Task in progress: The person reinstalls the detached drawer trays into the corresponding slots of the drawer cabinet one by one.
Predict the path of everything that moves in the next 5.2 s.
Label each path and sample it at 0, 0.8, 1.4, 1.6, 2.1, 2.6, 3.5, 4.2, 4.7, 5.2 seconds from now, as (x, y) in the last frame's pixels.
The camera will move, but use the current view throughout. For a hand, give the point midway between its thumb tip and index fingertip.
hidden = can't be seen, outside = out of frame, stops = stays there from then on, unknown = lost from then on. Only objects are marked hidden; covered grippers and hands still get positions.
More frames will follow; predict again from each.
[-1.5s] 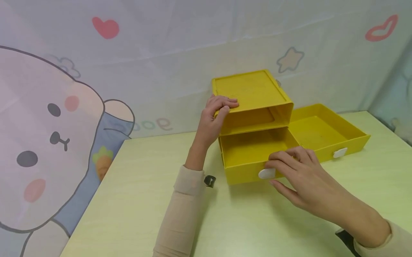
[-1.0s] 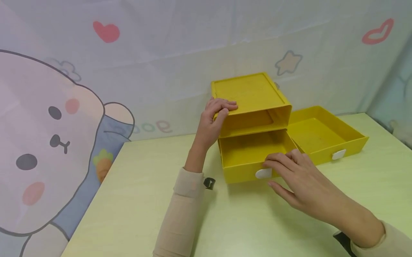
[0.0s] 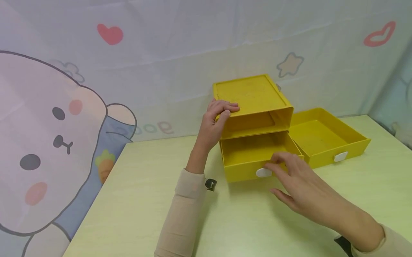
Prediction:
yellow drawer tray with white handle: (259, 157) (258, 153) (258, 151) (257, 151) (257, 150) (256, 148) (255, 146) (252, 142) stops
right hand: (260, 174) (257, 177) (261, 179) (262, 180) (261, 176) (260, 171) (257, 164) (254, 159) (256, 163) (283, 151)

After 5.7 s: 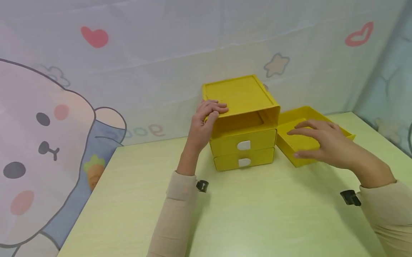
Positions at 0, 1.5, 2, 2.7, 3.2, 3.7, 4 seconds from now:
yellow drawer tray with white handle: (309, 134) (311, 135) (307, 136) (310, 134) (317, 128) (323, 124) hidden
right hand: (284, 145) (313, 150) (306, 149) (308, 147) (314, 142) (320, 141) unknown

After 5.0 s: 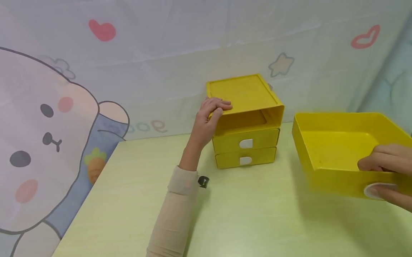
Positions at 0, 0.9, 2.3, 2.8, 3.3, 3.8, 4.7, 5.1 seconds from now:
yellow drawer tray with white handle: (352, 154) hidden (262, 153) (258, 146) (254, 141) (252, 136) (252, 132) (253, 131)

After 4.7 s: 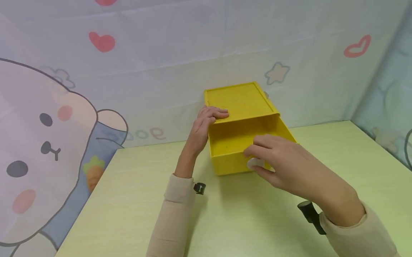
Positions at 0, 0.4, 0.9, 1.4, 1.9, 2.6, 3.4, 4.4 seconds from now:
yellow drawer tray with white handle: (248, 140) (250, 139) (249, 137) (248, 136) (246, 134) (245, 133) (244, 131) (244, 129)
right hand: (246, 164) (245, 166) (244, 167) (243, 160) (244, 158) (242, 160) (240, 158) (239, 155)

